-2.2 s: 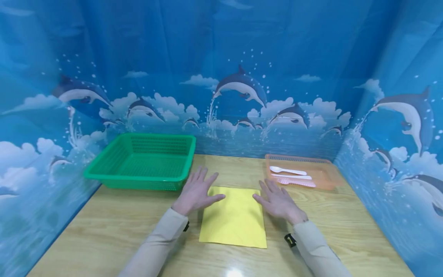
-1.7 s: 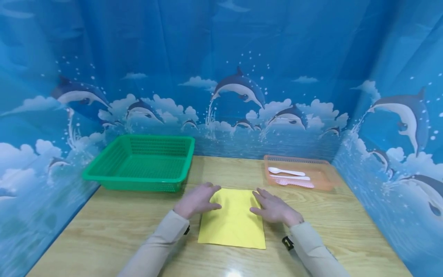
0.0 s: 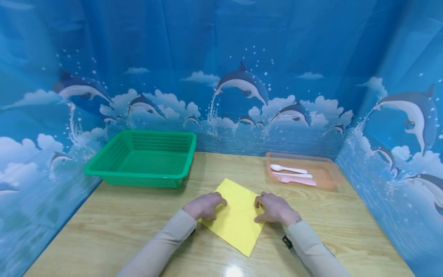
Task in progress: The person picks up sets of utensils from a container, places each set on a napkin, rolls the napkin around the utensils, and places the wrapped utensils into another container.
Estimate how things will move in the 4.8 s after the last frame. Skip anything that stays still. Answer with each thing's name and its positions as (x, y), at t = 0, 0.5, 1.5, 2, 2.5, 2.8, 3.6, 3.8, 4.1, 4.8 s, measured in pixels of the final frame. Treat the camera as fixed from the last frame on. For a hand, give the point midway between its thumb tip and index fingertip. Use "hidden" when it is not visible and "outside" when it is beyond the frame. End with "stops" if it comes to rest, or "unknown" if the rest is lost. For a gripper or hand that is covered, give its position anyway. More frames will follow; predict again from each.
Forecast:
white plastic fork: (297, 181) (297, 181) (297, 181) (297, 181) (297, 181) (297, 181) (283, 179) (283, 178) (285, 170) (277, 157)
left hand: (218, 211) (217, 209) (236, 198) (251, 191) (266, 183) (271, 181) (274, 182) (273, 183) (274, 183) (267, 183)
right hand: (256, 216) (257, 219) (267, 193) (284, 175) (285, 175) (285, 172) (284, 172) (284, 172) (283, 169) (283, 148)

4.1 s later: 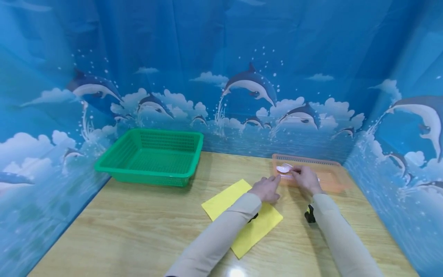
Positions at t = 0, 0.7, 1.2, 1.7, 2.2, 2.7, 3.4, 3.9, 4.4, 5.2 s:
white plastic fork: (295, 172) (290, 160) (284, 156) (273, 162) (259, 177) (250, 187) (244, 194) stops
left hand: (280, 185) (273, 185) (262, 188) (250, 192) (236, 200) (231, 208) (229, 210) stops
right hand: (290, 171) (291, 150) (289, 143) (276, 149) (259, 163) (249, 174) (243, 182) stops

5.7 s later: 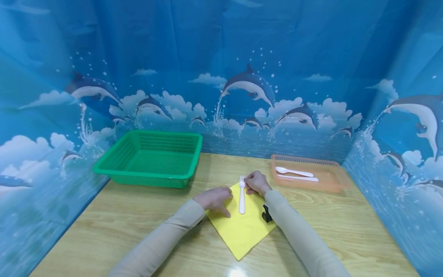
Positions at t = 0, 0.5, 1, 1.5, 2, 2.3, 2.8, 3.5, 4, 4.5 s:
white plastic knife: (298, 178) (298, 178) (298, 178) (298, 178) (298, 178) (298, 178) (298, 178) (298, 178) (284, 178) (289, 176)
left hand: (228, 212) (229, 211) (232, 205) (242, 195) (251, 191) (258, 188) (268, 186) (279, 186) stops
right hand: (244, 181) (248, 184) (250, 181) (256, 174) (275, 163) (285, 164) (293, 173) (288, 175) stops

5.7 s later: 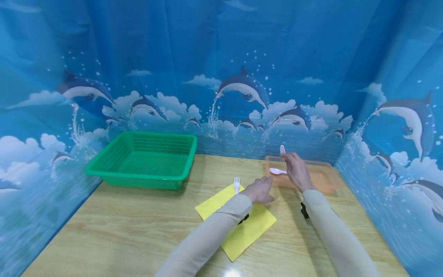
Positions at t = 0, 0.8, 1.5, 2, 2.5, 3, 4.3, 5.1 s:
white plastic knife: (284, 159) (280, 156) (268, 165) (257, 174) (248, 189) (244, 195) (242, 196) (244, 199)
left hand: (273, 188) (257, 186) (241, 192) (233, 200) (230, 206) (227, 214) stops
right hand: (283, 158) (278, 148) (265, 155) (253, 165) (243, 179) (242, 185) (241, 193) (243, 192)

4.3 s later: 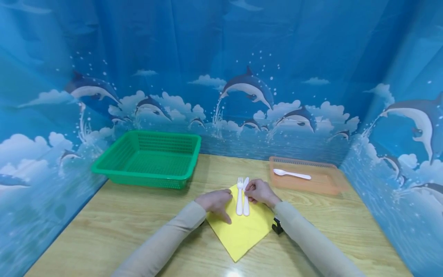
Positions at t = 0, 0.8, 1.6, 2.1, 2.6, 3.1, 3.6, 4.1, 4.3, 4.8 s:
left hand: (230, 213) (229, 213) (232, 205) (238, 199) (251, 190) (262, 188) (274, 184) (276, 186) stops
right hand: (245, 193) (247, 192) (253, 184) (257, 176) (266, 169) (283, 164) (282, 172) (283, 177) (283, 175) (281, 174)

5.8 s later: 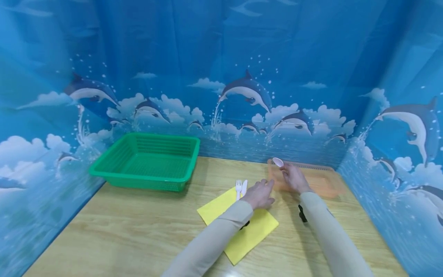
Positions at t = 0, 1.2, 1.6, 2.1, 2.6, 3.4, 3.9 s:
white plastic spoon: (284, 168) (274, 157) (267, 160) (250, 172) (240, 185) (234, 195) (235, 197)
left hand: (274, 191) (242, 196) (232, 200) (222, 211) stops
right hand: (281, 171) (271, 153) (263, 156) (247, 166) (235, 181) (228, 192) (226, 194)

